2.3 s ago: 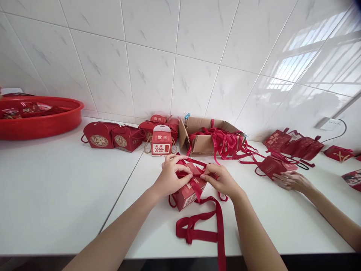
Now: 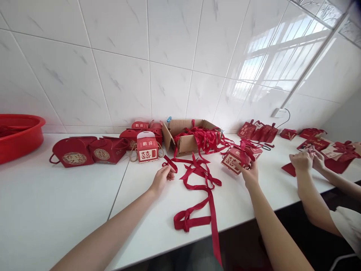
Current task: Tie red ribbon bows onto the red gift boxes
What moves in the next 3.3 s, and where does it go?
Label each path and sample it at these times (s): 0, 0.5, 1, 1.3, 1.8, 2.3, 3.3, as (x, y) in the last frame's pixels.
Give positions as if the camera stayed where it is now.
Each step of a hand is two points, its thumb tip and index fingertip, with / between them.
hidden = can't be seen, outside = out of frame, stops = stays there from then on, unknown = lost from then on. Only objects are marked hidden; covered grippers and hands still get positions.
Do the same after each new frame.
red gift box with ribbon bow: (237, 159) (243, 155) (254, 152) (265, 150) stops
bunch of loose red ribbons: (203, 184) (203, 184) (203, 184) (203, 184) (203, 184) (203, 184) (179, 197)
trailing red ribbon strands: (227, 146) (227, 146) (227, 146) (227, 146) (227, 146) (224, 137) (212, 146)
left hand: (172, 166)/(174, 172) (173, 166)/(174, 172) (172, 165)/(173, 171) (171, 165)/(173, 171) (174, 169)/(174, 178) (177, 170)/(178, 179) (177, 171)/(174, 169)
right hand: (233, 161)/(245, 153) (238, 160)/(256, 156) (237, 158)/(241, 157) (233, 155)/(241, 152) (229, 143)/(238, 144) (217, 145)/(219, 143) (172, 178)/(168, 170)

